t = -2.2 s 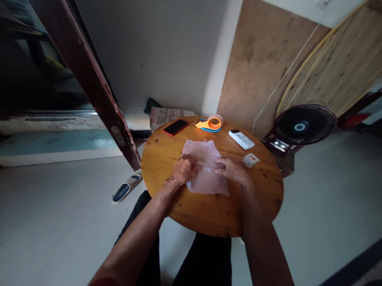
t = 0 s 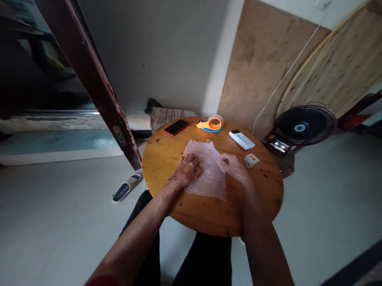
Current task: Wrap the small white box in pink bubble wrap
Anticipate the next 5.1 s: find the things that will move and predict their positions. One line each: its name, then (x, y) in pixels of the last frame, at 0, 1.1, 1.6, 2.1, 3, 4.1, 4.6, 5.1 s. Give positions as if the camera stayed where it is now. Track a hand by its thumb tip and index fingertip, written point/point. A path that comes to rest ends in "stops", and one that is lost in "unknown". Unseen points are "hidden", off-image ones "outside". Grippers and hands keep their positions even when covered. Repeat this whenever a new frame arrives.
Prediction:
right hand: (221, 161)/(220, 161) (220, 161)/(218, 163) (217, 162)/(215, 161) (209, 167)/(206, 166) (216, 160)/(213, 158) (215, 160)/(212, 160) (204, 167)/(201, 164) (205, 167)/(203, 168)

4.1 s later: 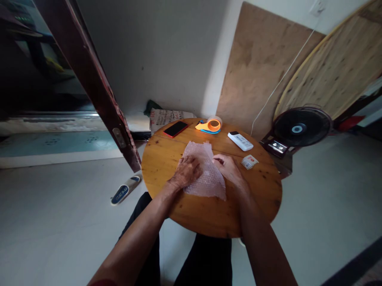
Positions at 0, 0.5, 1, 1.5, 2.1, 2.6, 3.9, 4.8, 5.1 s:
left hand: (200, 170)/(202, 164) (201, 171)/(203, 162) (201, 170)/(202, 163) (200, 171)/(201, 165) (201, 172)/(201, 165) (201, 172)/(201, 166) (205, 176)/(208, 174) (202, 172)/(204, 172) (203, 172)/(203, 175)
right hand: (214, 161)/(211, 161) (203, 168)/(200, 165) (204, 169)/(202, 169) (209, 165)/(207, 165) (210, 164)/(209, 162) (215, 162)/(214, 160) (208, 164)/(199, 161) (211, 163)/(210, 160) (211, 163)/(211, 158)

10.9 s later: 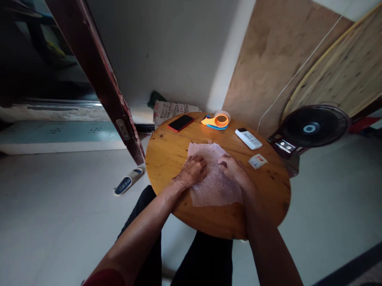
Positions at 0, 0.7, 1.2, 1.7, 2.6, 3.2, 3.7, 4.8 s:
pink bubble wrap: (213, 175) (213, 175) (210, 175) (212, 175) (212, 180) (215, 182) (216, 185) (216, 187)
left hand: (207, 170)/(207, 168) (207, 170)/(208, 168) (206, 167)/(204, 165) (209, 173)/(212, 170) (207, 171)/(210, 168) (211, 175)/(214, 171) (212, 179)/(218, 175) (213, 180)/(219, 178)
right hand: (222, 166)/(218, 165) (220, 163)/(216, 162) (214, 165)/(209, 166) (217, 164)/(214, 165) (216, 164)/(213, 167) (216, 163)/(212, 164) (217, 162)/(211, 161) (217, 163)/(209, 154)

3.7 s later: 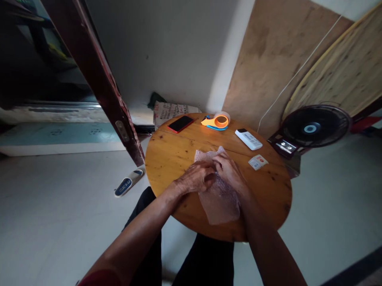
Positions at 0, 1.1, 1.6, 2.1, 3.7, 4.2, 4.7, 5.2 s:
pink bubble wrap: (216, 186) (216, 189) (216, 189) (217, 188) (216, 187) (216, 185) (216, 186) (208, 182)
left hand: (212, 180)/(218, 177) (213, 182)/(219, 179) (213, 181)/(218, 179) (213, 181)/(218, 178) (212, 180)/(217, 178) (206, 173)/(207, 173) (208, 173)/(209, 173) (202, 166)/(204, 165)

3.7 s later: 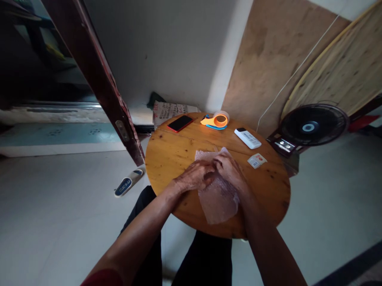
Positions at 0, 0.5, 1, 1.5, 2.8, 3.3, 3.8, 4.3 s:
pink bubble wrap: (216, 186) (216, 183) (216, 184) (208, 180) (204, 172) stops
small white box: (257, 160) (257, 160) (257, 160) (257, 160) (255, 160) (209, 160) (216, 163) (210, 166)
left hand: (211, 179)/(217, 176) (206, 171)/(207, 171) (207, 172)/(208, 171) (201, 165)/(203, 164) (212, 181)/(212, 166) (212, 181)/(217, 164) (204, 167)/(208, 162) (200, 164)/(203, 164)
right hand: (217, 162)/(212, 162) (219, 161)/(215, 160) (215, 162)/(209, 158) (216, 162)/(213, 161) (256, 161)/(258, 158) (212, 165)/(209, 150) (217, 167)/(216, 159) (211, 173)/(208, 158)

